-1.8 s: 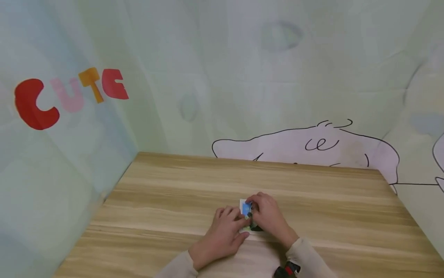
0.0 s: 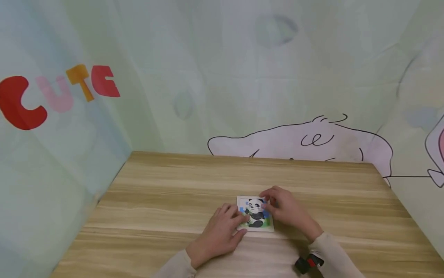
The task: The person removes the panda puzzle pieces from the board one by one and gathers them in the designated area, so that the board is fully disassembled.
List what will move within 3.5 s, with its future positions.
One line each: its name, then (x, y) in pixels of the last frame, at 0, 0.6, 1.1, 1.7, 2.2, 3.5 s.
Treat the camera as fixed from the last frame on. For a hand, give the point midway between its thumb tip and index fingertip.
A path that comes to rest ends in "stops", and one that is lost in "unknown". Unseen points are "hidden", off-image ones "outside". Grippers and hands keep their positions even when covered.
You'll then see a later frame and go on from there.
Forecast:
blue sky corner puzzle piece: (271, 203) (289, 202) (289, 202) (289, 202) (289, 202) hidden
panda forehead puzzle piece: (254, 203) (253, 204) (251, 204) (279, 197) (310, 203) (312, 204)
left hand: (240, 223) (240, 223) (240, 223) (240, 223) (243, 222) (253, 221)
right hand: (253, 200) (244, 208) (243, 207) (272, 192) (301, 199) (257, 201)

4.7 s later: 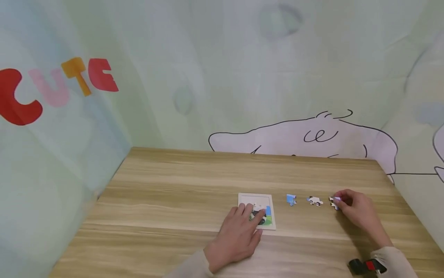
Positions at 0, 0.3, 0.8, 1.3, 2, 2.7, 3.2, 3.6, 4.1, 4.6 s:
sky and bamboo edge puzzle piece: hidden hidden (245, 207) (248, 210) (252, 206) (278, 209) (286, 210) (290, 213) (293, 214) (294, 215)
left hand: (255, 218) (255, 219) (256, 221) (258, 228) stops
right hand: (324, 197) (325, 200) (278, 191) (244, 203) (247, 199) (271, 203) (279, 205) (284, 207) stops

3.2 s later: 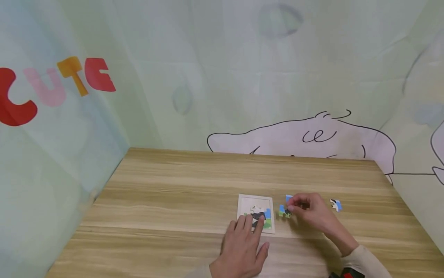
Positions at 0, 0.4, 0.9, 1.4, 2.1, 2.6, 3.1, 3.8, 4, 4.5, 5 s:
sky and bamboo edge puzzle piece: (284, 212) (289, 214) (292, 216) (293, 217) hidden hidden hidden hidden hidden (294, 216) (294, 216)
black and white panda chest puzzle piece: (256, 212) (256, 212) (256, 212) (256, 212) (256, 212) (256, 211) (257, 210) (255, 210) (257, 208) (275, 206) (301, 210)
right hand: (278, 206) (283, 208) (285, 210) (284, 209) (264, 202) (250, 204) (250, 204) (248, 202) (250, 200) (266, 197) (292, 201)

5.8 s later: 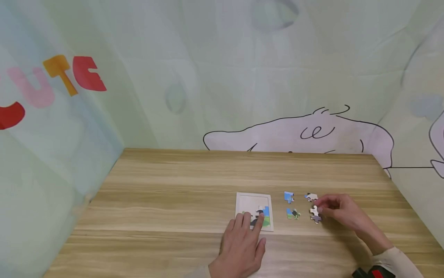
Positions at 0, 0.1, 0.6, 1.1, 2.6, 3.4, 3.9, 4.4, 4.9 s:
panda shoulder and sky edge puzzle piece: (264, 211) (264, 211) (264, 211) (264, 211) (265, 210) (264, 212) (267, 211) (292, 206) (320, 209)
right hand: (306, 207) (307, 207) (306, 205) (298, 197) (257, 212) (260, 206) (263, 205) (287, 203) (316, 204)

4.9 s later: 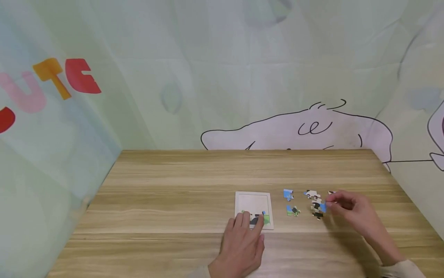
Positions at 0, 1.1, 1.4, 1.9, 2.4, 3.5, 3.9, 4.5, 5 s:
panda shoulder and sky edge puzzle piece: (320, 206) (338, 213) stops
right hand: (315, 201) (332, 207) (332, 206) (333, 206) (328, 204) (241, 207) stops

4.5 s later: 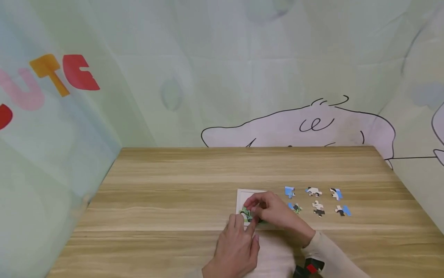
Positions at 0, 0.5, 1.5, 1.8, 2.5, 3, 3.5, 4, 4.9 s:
green grass corner puzzle piece: (246, 214) (248, 212) (299, 226) stops
right hand: (240, 207) (243, 206) (288, 217) (289, 216) (282, 211) (255, 211) (250, 209) (249, 212) (247, 210)

